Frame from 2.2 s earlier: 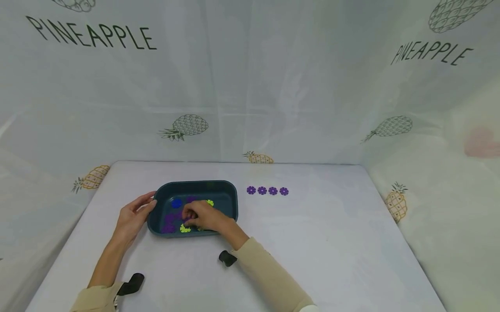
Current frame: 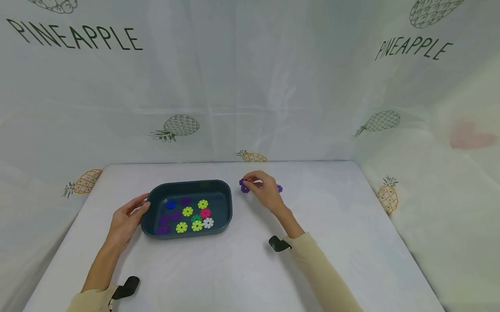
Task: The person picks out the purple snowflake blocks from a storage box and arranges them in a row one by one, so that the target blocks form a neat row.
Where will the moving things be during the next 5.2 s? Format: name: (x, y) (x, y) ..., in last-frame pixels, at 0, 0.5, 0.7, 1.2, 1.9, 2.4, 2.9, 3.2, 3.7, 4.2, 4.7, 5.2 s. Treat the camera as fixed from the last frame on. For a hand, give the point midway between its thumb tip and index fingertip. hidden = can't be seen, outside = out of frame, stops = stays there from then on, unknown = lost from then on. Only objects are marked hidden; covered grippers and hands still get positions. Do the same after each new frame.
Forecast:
purple snowflake block: (242, 182) (261, 184) (268, 185) (282, 186) (287, 187) stops
right hand: (245, 182) (264, 185) (271, 186) (286, 186) (292, 187) (293, 187) (292, 184) (283, 180) (259, 178) (233, 181) (210, 187) (190, 197)

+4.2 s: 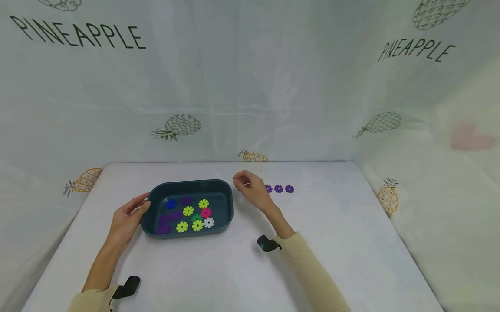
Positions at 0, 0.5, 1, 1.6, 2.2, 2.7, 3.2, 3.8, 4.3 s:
purple snowflake block: (163, 230) (163, 230) (163, 230) (163, 230) (163, 230) (164, 228) (173, 216) (187, 209) (200, 198)
right hand: (234, 181) (211, 187) (191, 196) (170, 211) (159, 229) (162, 232) (171, 219) (185, 209) (199, 197)

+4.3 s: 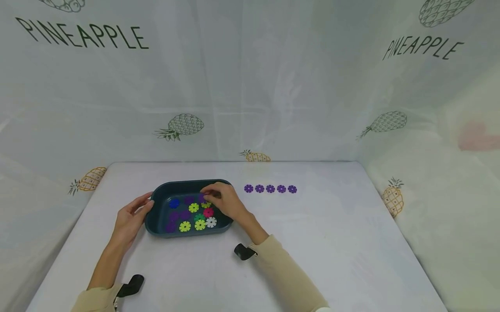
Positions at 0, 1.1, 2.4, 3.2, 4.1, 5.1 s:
purple snowflake block: (202, 198) (251, 179) (295, 183) (302, 188) hidden (302, 189)
right hand: (202, 197) (254, 177) (299, 182) (308, 187) (296, 182) (248, 176)

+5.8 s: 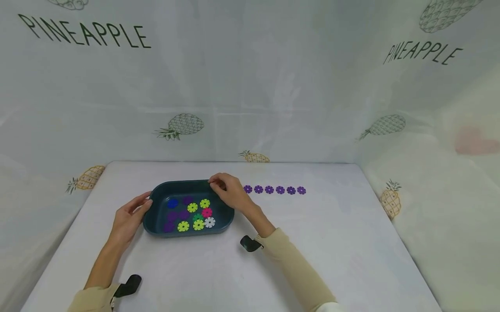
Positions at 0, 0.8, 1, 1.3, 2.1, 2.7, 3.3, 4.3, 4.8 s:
purple snowflake block: (183, 215) (183, 215) (183, 215) (183, 215) (184, 215) (186, 216) (194, 208) (221, 188) (240, 181)
right hand: (209, 186) (184, 199) (183, 203) (182, 208) (181, 218) (180, 221) (191, 209) (222, 187) (242, 179)

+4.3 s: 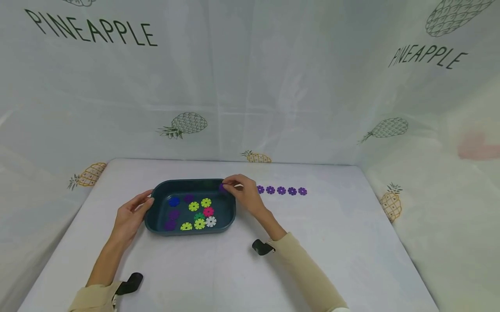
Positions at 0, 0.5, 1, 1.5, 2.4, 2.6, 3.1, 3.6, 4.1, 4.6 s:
purple snowflake block: (223, 187) (242, 180) (263, 178) (285, 180) (309, 186) (311, 188) (314, 191) (314, 192) hidden hidden
right hand: (223, 186) (244, 179) (267, 178) (290, 179) (315, 185) (318, 188) (320, 190) (321, 189) (311, 182) (295, 177)

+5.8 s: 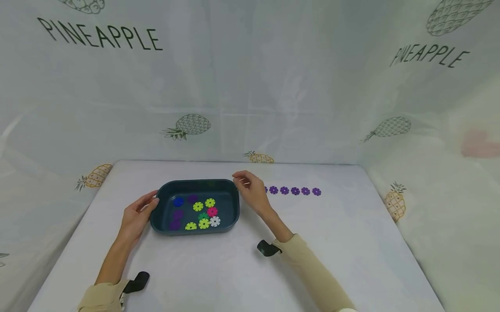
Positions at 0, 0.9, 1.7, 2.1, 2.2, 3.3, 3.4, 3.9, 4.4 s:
purple snowflake block: (178, 215) (178, 215) (178, 215) (178, 215) (178, 215) (180, 218) (181, 218) (191, 213) (208, 197)
right hand: (234, 179) (195, 196) (176, 212) (175, 219) (175, 219) (177, 220) (179, 220) (188, 215) (206, 199)

